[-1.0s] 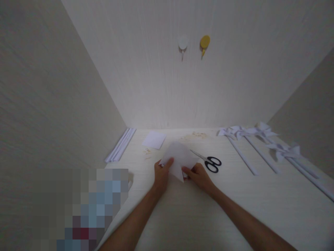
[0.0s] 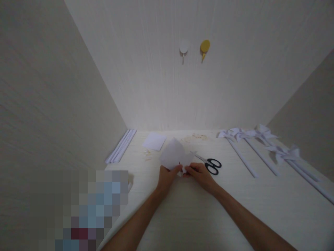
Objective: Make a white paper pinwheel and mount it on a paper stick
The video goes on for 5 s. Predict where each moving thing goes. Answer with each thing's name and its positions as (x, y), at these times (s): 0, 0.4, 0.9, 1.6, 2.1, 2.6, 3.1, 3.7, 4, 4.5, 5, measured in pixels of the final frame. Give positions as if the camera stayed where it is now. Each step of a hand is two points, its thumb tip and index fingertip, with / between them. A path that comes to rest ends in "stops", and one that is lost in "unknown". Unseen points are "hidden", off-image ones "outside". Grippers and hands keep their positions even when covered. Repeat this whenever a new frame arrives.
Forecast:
right hand: (185, 167)/(185, 175) (183, 173)/(182, 176) (183, 174)/(181, 175) (183, 174)/(181, 174) (181, 178)/(181, 177) (181, 177)/(183, 178) (181, 177)/(183, 179) (181, 177)/(182, 175) (186, 167)/(187, 174) (196, 157)/(197, 160) (186, 165)/(187, 170)

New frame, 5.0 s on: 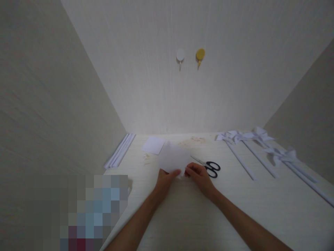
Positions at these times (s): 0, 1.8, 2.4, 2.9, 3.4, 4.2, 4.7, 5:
right hand: (185, 169)/(186, 174) (184, 175)/(187, 180) (190, 164)/(192, 168) (182, 178)/(180, 183) (181, 178)/(180, 183) (180, 182)/(181, 184) (178, 185)/(180, 185) (179, 181)/(182, 186)

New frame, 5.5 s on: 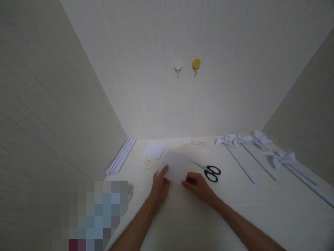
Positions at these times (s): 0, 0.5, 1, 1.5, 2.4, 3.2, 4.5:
white paper pinwheel sheet: (175, 166) (179, 166) (175, 167) (175, 167) (180, 169) (179, 170) (183, 182)
left hand: (169, 165)/(170, 163) (177, 171)/(176, 167) (173, 168)/(172, 163) (173, 168)/(171, 162) (179, 171)/(178, 168) (178, 171)/(175, 166) (183, 180)/(180, 174)
right hand: (182, 182)/(186, 187) (193, 172)/(194, 169) (192, 168)/(192, 170) (183, 184)/(181, 179) (184, 175)/(187, 179) (185, 176)/(194, 164) (186, 181)/(188, 161)

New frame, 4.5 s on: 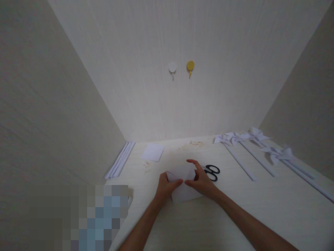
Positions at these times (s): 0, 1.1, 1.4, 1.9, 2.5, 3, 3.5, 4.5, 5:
white paper pinwheel sheet: (183, 183) (175, 173) (175, 172) (177, 171) (179, 171) (179, 170) (180, 171) (183, 189) (183, 185)
left hand: (183, 181)/(180, 175) (175, 171)/(173, 171) (174, 170)/(171, 171) (178, 172)/(175, 172) (180, 174)/(177, 174) (180, 174)/(177, 174) (181, 174)/(178, 174) (184, 187)/(182, 176) (181, 183)/(178, 171)
right hand: (186, 182)/(187, 161) (182, 188)/(181, 184) (182, 188)/(181, 184) (183, 176)/(187, 180) (184, 174)/(191, 180) (184, 174)/(191, 179) (185, 175)/(193, 180) (187, 187)/(193, 186) (186, 178)/(190, 177)

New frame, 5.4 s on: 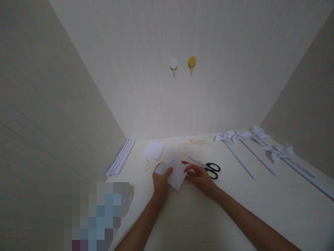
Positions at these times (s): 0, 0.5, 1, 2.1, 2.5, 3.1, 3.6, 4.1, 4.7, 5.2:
white paper pinwheel sheet: (174, 171) (176, 170) (179, 170) (180, 170) (181, 170) (183, 170) (184, 182) (185, 185) (186, 187) (178, 170)
left hand: (172, 167)/(167, 163) (176, 169)/(171, 165) (179, 171)/(174, 166) (181, 172)/(177, 166) (181, 172)/(176, 163) (183, 173)/(178, 164) (182, 177)/(181, 165) (186, 184)/(177, 162) (186, 184)/(176, 161) (176, 169)/(162, 158)
right hand: (186, 179)/(186, 173) (183, 175)/(183, 179) (183, 173)/(184, 178) (184, 172)/(187, 180) (184, 171)/(187, 180) (187, 172)/(197, 162) (188, 181)/(189, 161) (189, 185)/(186, 162) (188, 184)/(186, 159) (194, 161)/(193, 154)

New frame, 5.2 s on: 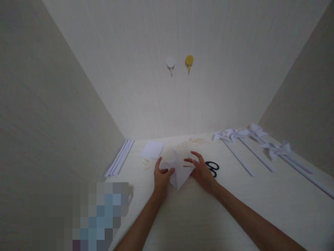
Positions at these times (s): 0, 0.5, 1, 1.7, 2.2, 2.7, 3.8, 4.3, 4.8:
left hand: (175, 168)/(161, 158) (171, 166)/(160, 159) (177, 168)/(166, 159) (179, 170)/(168, 160) (180, 171)/(170, 161) (180, 171)/(170, 161) (182, 171)/(171, 160) (182, 172)/(172, 161) (178, 171)/(170, 161)
right hand: (193, 160)/(192, 153) (183, 181)/(178, 178) (182, 175)/(184, 176) (183, 170)/(187, 176) (184, 170)/(188, 177) (183, 170)/(188, 177) (184, 169)/(187, 176) (184, 170)/(187, 177) (183, 172)/(189, 174)

